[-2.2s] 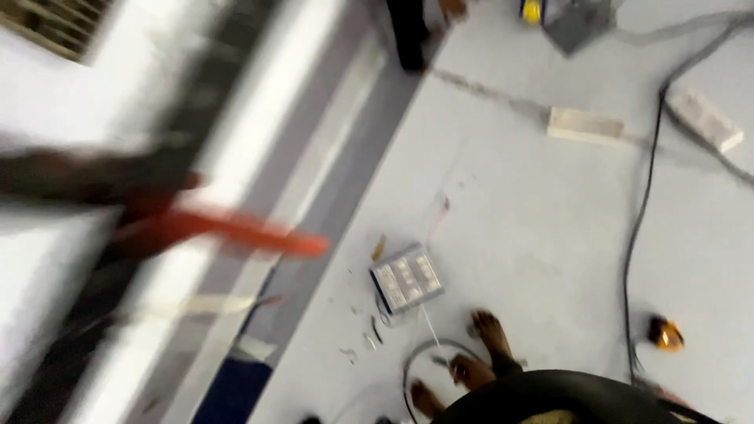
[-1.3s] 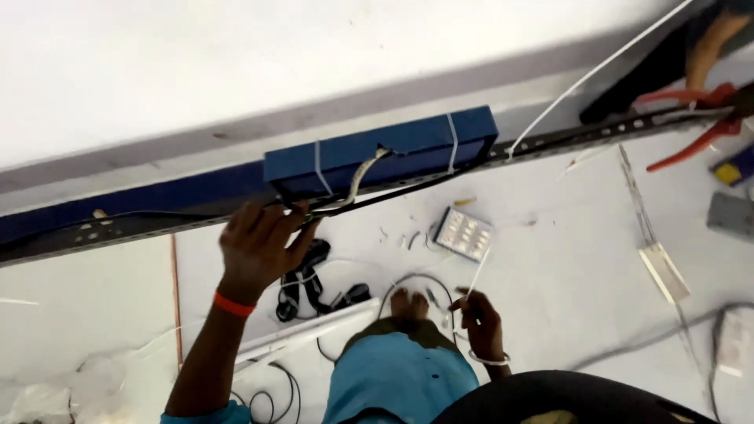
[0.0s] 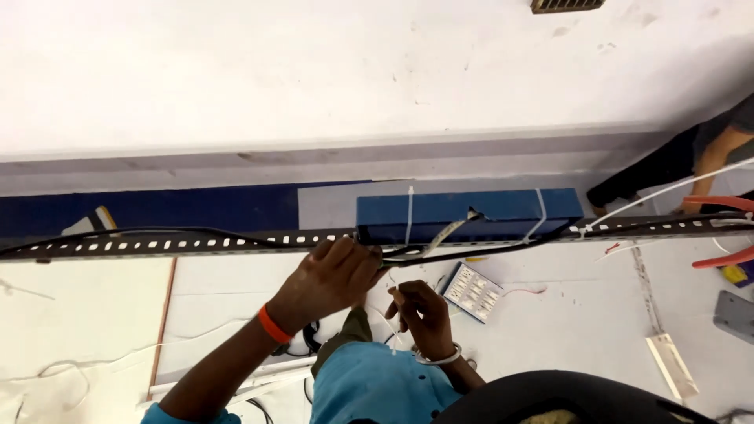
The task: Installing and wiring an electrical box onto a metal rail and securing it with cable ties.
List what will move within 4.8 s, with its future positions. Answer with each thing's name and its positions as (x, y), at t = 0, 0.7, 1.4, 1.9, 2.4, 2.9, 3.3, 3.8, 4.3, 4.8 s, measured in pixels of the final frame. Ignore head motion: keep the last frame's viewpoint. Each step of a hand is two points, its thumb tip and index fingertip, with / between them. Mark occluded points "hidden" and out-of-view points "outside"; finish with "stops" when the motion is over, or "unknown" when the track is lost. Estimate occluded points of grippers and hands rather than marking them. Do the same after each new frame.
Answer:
white cable tie: (397, 302) (400, 297) (402, 293) (404, 314) (415, 321) (400, 291) (401, 300) (403, 300) (401, 261) (415, 235)
left hand: (382, 272)/(372, 255) (382, 281)/(377, 260) (387, 283)/(378, 264) (388, 281)/(379, 262) (387, 272)/(378, 256) (393, 267)/(381, 248) stops
right hand: (399, 298)/(393, 293) (402, 275)/(398, 274) (403, 280)/(400, 277) (402, 293)/(401, 291) (411, 296)/(410, 302) (394, 285)/(387, 283) (398, 293)/(390, 296) (397, 287)/(387, 290) (402, 264)/(400, 262) (405, 266)/(407, 257)

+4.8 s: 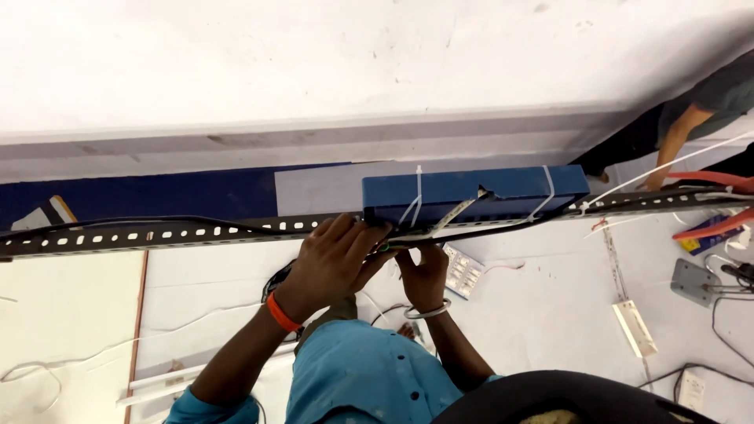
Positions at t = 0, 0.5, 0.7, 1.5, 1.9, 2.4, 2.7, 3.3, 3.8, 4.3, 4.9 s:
white cable tie: (405, 217) (395, 216) (403, 245) (402, 265) (403, 264) (404, 258) (404, 252) (409, 237) (409, 261) (411, 244) (440, 252)
left hand: (393, 254)/(383, 228) (397, 255)/(395, 191) (396, 259)/(404, 221) (398, 256)/(410, 228) (399, 257)/(408, 225) (397, 256)/(409, 228) (395, 255)/(411, 230) (398, 261)/(409, 243) (406, 266)/(408, 245) (401, 251)/(397, 247) (401, 246)/(393, 243)
right hand: (396, 249)/(397, 239) (403, 255)/(399, 252) (402, 255)/(398, 257) (412, 296)/(422, 289) (399, 289)/(409, 276) (400, 276)/(407, 267) (404, 263)/(408, 256) (412, 250)/(417, 252) (413, 252)/(413, 250) (418, 247)/(416, 252) (491, 259)/(483, 270)

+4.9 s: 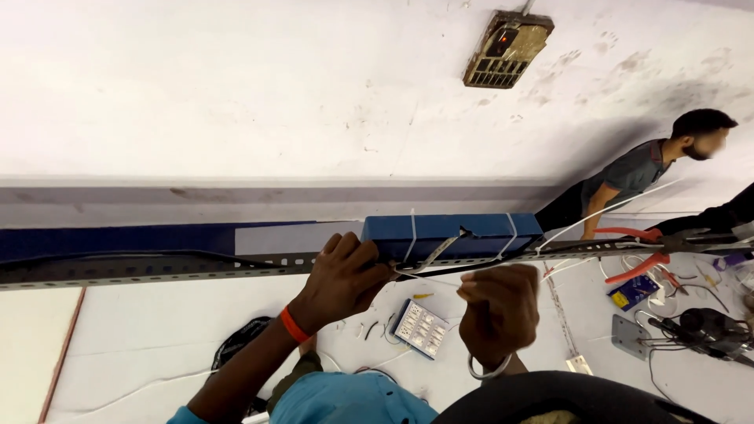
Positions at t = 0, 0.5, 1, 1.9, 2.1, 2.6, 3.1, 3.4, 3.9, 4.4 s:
white cable tie: (431, 278) (435, 268) (427, 251) (417, 257) (412, 257) (410, 263) (429, 292) (429, 304) (438, 248) (416, 238)
left hand: (391, 278)/(385, 276) (389, 274)/(388, 272) (381, 275)/(378, 268) (383, 260)/(386, 254) (389, 256)/(387, 257) (383, 262)/(384, 261) (361, 278)/(353, 261) (357, 274)/(348, 260) (370, 274)/(360, 257) (384, 251)/(384, 255)
right hand: (473, 282)/(469, 290) (421, 277)/(417, 277) (421, 260)/(415, 269) (420, 268)/(407, 275) (419, 262)/(414, 276) (419, 269)/(418, 283) (436, 277)/(434, 249) (398, 278)/(394, 256) (412, 258)/(397, 254) (410, 255)/(406, 267)

